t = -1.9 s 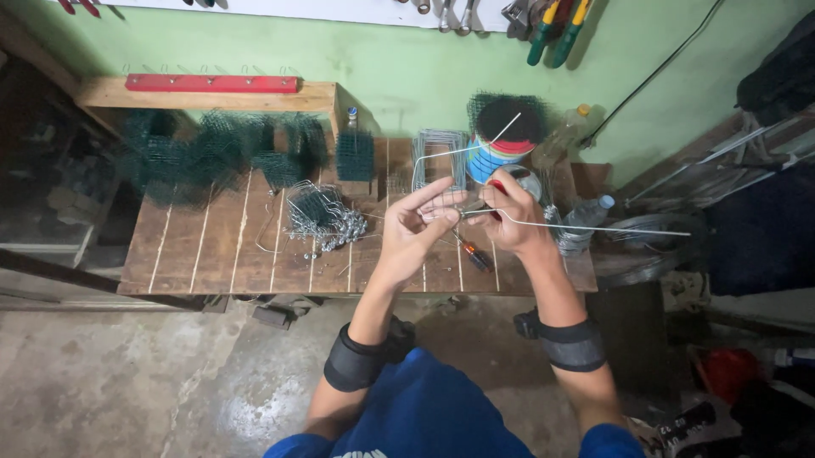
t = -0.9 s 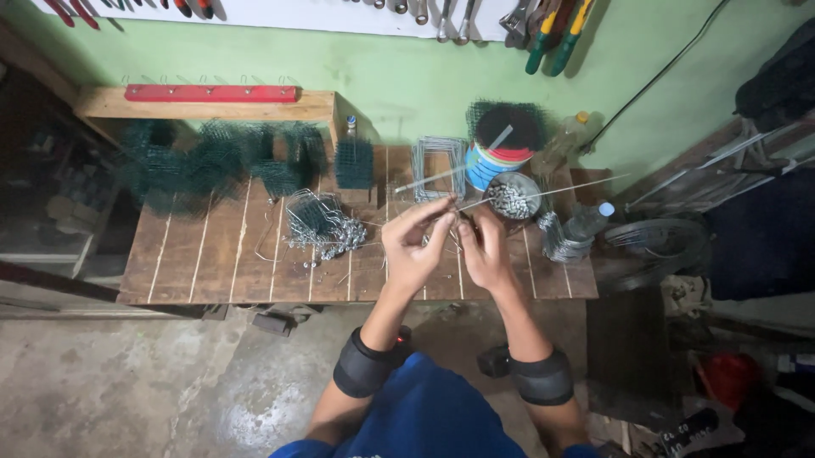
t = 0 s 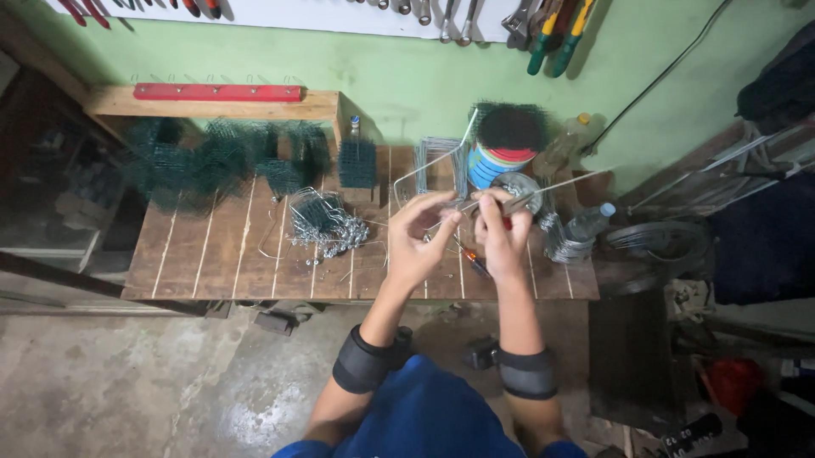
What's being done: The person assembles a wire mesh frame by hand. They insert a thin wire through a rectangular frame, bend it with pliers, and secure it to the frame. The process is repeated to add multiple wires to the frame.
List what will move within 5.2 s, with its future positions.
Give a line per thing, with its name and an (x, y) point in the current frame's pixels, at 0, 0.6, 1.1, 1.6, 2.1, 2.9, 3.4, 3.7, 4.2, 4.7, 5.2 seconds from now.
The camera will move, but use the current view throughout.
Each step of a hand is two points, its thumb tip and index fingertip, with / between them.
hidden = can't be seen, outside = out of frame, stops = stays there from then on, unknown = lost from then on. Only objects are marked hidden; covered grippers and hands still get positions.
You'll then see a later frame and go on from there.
red-handled pliers: (508, 211) (535, 172) (506, 216) (512, 213) (506, 216) (457, 223) (446, 218) (448, 217) (454, 229) (454, 226) (477, 213)
long bent silver wire: (458, 209) (467, 216) (468, 199) (468, 199) (469, 198) (422, 139) (423, 140) (426, 139) (433, 161) (446, 181) (458, 152)
small silver wire mesh piece: (437, 207) (433, 202) (443, 196) (444, 198) (439, 206) (444, 154) (442, 158) (442, 159) (442, 178) (445, 196) (449, 197)
left hand: (457, 218)/(452, 193) (449, 199)/(448, 177) (456, 199)/(450, 176) (457, 209)/(450, 180) (459, 202)/(416, 157) (442, 186)/(438, 158) (441, 187)/(438, 160) (442, 192)/(440, 167) (442, 202)/(454, 187) (442, 204)/(458, 191) (452, 210)/(456, 179)
right hand: (485, 200)/(477, 201) (509, 157)/(502, 156) (478, 203)/(475, 204) (490, 198)/(484, 208) (486, 200)/(481, 206) (468, 204)/(456, 202) (452, 205)/(434, 207) (454, 203)/(440, 217) (462, 202)/(449, 226) (459, 211)/(445, 220) (457, 216)/(466, 203)

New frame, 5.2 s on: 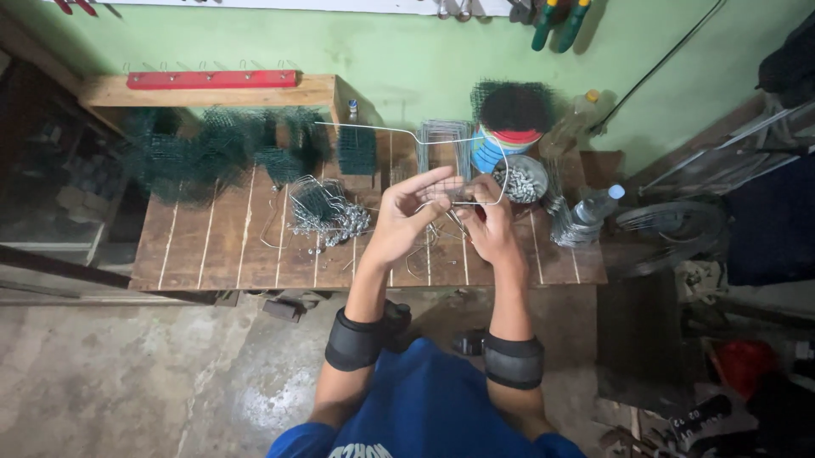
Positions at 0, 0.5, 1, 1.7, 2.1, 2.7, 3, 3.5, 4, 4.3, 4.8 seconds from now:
red-handled pliers: (474, 204) (472, 205) (461, 210) (464, 216) (460, 227) (488, 204) (487, 191) (489, 199) (487, 199) (480, 205) (511, 199)
long bent silver wire: (452, 141) (453, 143) (439, 140) (439, 151) (434, 163) (457, 143) (461, 153) (465, 156) (452, 140) (446, 143) (448, 147)
right hand: (453, 207)/(462, 194) (455, 212)/(456, 196) (450, 207)/(444, 197) (455, 212)/(446, 202) (461, 212)/(456, 234) (458, 212)/(469, 183) (464, 212)/(472, 179) (472, 223)/(474, 190) (463, 210)/(478, 196) (464, 207)/(463, 197) (489, 195)/(487, 189)

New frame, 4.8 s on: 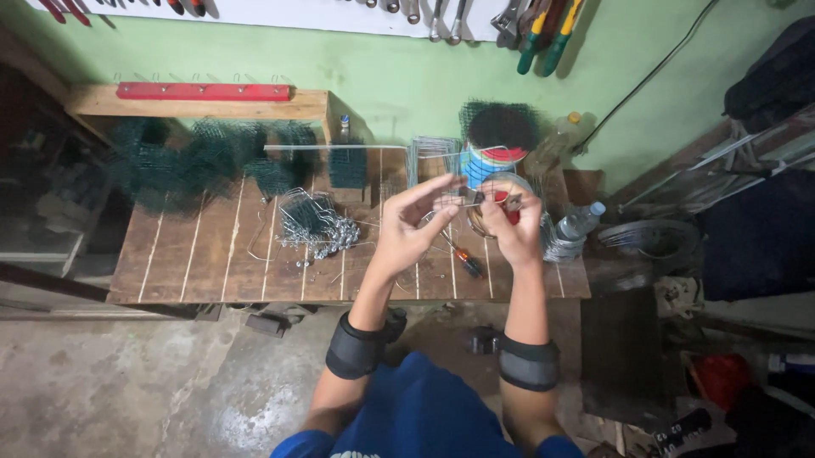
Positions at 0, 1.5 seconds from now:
red-handled pliers: (508, 206) (442, 200)
long bent silver wire: (448, 155) (401, 140)
small silver wire mesh piece: (446, 190) (376, 180)
left hand: (454, 210)/(453, 174) (381, 203)/(381, 165)
right hand: (486, 202)/(485, 196) (408, 195)/(428, 182)

